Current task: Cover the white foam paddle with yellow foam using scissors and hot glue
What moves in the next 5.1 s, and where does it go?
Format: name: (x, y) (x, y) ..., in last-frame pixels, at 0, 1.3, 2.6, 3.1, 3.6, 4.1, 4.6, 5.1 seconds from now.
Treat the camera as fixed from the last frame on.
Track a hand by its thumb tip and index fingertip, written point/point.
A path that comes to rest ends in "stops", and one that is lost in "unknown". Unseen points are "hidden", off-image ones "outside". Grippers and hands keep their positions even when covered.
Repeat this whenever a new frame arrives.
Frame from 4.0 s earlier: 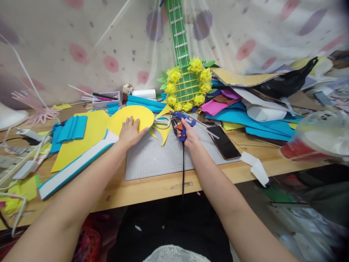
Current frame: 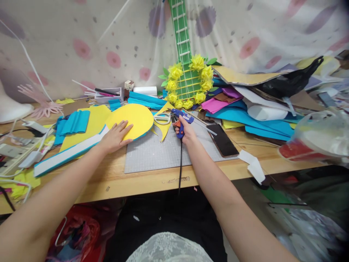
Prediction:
foam paddle with yellow head and white handle: (120, 124) (118, 125) (98, 120) (110, 118) (112, 119) stops
blue hot glue gun: (183, 117) (203, 112) (194, 117) stops
white-handled scissors: (160, 119) (160, 119) (155, 116) (148, 116) (138, 119) (137, 120) stops
left hand: (132, 139)/(132, 126) (113, 141)/(100, 119) (101, 128)/(79, 115) (109, 126)/(87, 112) (112, 127)/(90, 113) (113, 128)/(94, 113) stops
right hand: (179, 116)/(177, 121) (194, 114)/(197, 117) (162, 120)/(163, 116) (152, 122)/(157, 114) (145, 123)/(146, 116) (147, 123)/(148, 115) stops

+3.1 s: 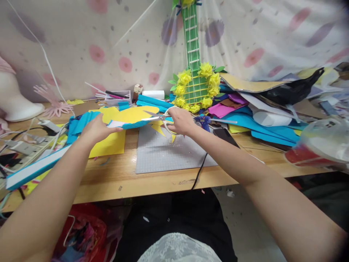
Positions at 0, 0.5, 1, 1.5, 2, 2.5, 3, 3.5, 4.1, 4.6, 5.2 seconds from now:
foam paddle with yellow head and white handle: (123, 119) (125, 120) (125, 120) (126, 119) (126, 120) (126, 120) (126, 120) (122, 118) (123, 121) (136, 106) (140, 100)
white-handled scissors: (162, 118) (152, 121) (152, 122) (153, 123) (153, 124) (153, 123) (153, 123) (172, 111) (187, 120) stops
left hand: (122, 127)/(102, 113) (125, 128)/(104, 114) (126, 129)/(107, 114) (126, 130)/(108, 114) (127, 130)/(109, 115) (126, 130)/(108, 115) (126, 130)/(109, 114) (116, 131)/(103, 112) (111, 133)/(103, 114) (136, 128)/(135, 113) (164, 138)/(169, 129)
right hand: (164, 124)/(168, 117) (157, 125)/(157, 118) (158, 125)/(159, 118) (160, 125)/(159, 119) (161, 125)/(160, 119) (162, 124)/(160, 119) (161, 124)/(160, 120) (170, 119)/(175, 115) (165, 118)/(167, 116) (165, 112)/(166, 110) (170, 109)/(173, 105)

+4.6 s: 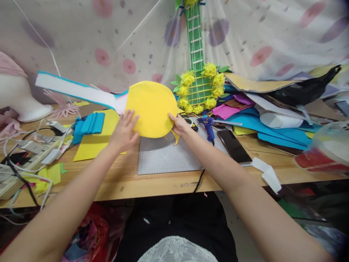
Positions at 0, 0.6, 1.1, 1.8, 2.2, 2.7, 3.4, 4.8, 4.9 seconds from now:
foam paddle with yellow head and white handle: (137, 107) (142, 101) (132, 106) (108, 111) (114, 118) (129, 108) (141, 100) (129, 121) (128, 120)
white-handled scissors: (189, 122) (189, 122) (189, 122) (175, 118) (183, 120) stops
left hand: (138, 129)/(136, 114) (166, 139)/(170, 130) (126, 117)/(121, 114) (103, 117)/(99, 120) (104, 117)/(103, 119) (116, 126)/(104, 118) unknown
right hand: (167, 113)/(168, 111) (171, 110)/(175, 106) (171, 113)/(165, 112) (179, 111)/(175, 117) (162, 121)/(161, 117) (157, 120)/(157, 117) (166, 111)/(165, 110) (160, 110)/(159, 113) unknown

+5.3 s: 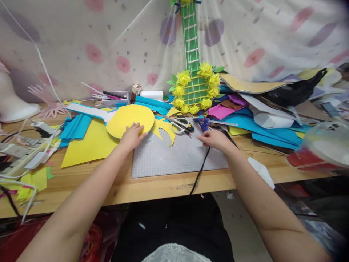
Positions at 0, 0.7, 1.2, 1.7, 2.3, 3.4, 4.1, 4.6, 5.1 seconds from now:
blue hot glue gun: (203, 122) (207, 119) (170, 125) (158, 136) (155, 137) (159, 135) (163, 132) stops
left hand: (147, 133)/(145, 128) (141, 138)/(141, 131) stops
right hand: (197, 136)/(202, 142) (202, 125)/(205, 124) (166, 131)/(169, 136) (154, 142)/(154, 137) (152, 143)/(154, 138) (155, 140)/(157, 137) (159, 136)/(163, 134) stops

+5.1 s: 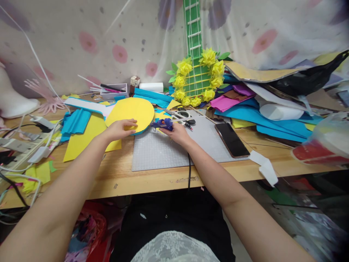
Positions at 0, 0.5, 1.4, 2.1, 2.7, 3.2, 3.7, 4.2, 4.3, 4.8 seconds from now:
blue hot glue gun: (164, 124) (170, 122) (178, 116) (180, 115) (179, 115) (182, 114) stops
left hand: (138, 132)/(138, 127) (137, 123)/(138, 119) (145, 129)/(140, 116) (145, 128)/(143, 117) (152, 122)/(144, 113) (151, 123)/(145, 113) (152, 123)/(144, 113) (132, 114)/(133, 117) (131, 118)/(130, 121) (134, 130)/(133, 120)
right hand: (159, 129)/(163, 128) (165, 126)/(166, 129) (173, 118)/(174, 124) (174, 117)/(175, 123) (173, 118)/(174, 124) (176, 116)/(176, 122) (178, 115)/(178, 121) (180, 114)/(179, 120) (179, 115)/(178, 120) (178, 116)/(177, 122)

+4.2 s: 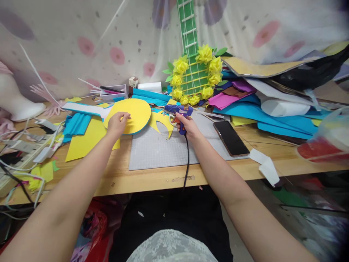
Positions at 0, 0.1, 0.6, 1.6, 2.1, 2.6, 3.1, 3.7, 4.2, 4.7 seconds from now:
foam paddle with yellow head and white handle: (119, 113) (119, 113) (119, 114) (119, 115) (119, 116) (120, 115) (115, 116) (135, 121) stops
blue hot glue gun: (181, 111) (180, 111) (178, 112) (178, 114) (180, 112) (179, 112) (187, 108) (191, 107) (184, 111) (181, 112)
left hand: (129, 115)/(131, 118) (128, 119)/(128, 121) (132, 130)/(132, 120) (125, 136)/(127, 125) (105, 112)/(103, 117) (114, 120)/(110, 124) (97, 107)/(97, 102) (131, 105)/(130, 103) (143, 148)/(142, 130) (138, 144)/(141, 130)
right hand: (175, 113)/(176, 119) (175, 114)/(175, 120) (174, 115)/(174, 121) (173, 117)/(174, 122) (175, 114)/(175, 119) (174, 115)/(175, 120) (183, 109)/(181, 115) (187, 106)/(185, 113) (179, 112)/(179, 117) (176, 114)/(175, 120)

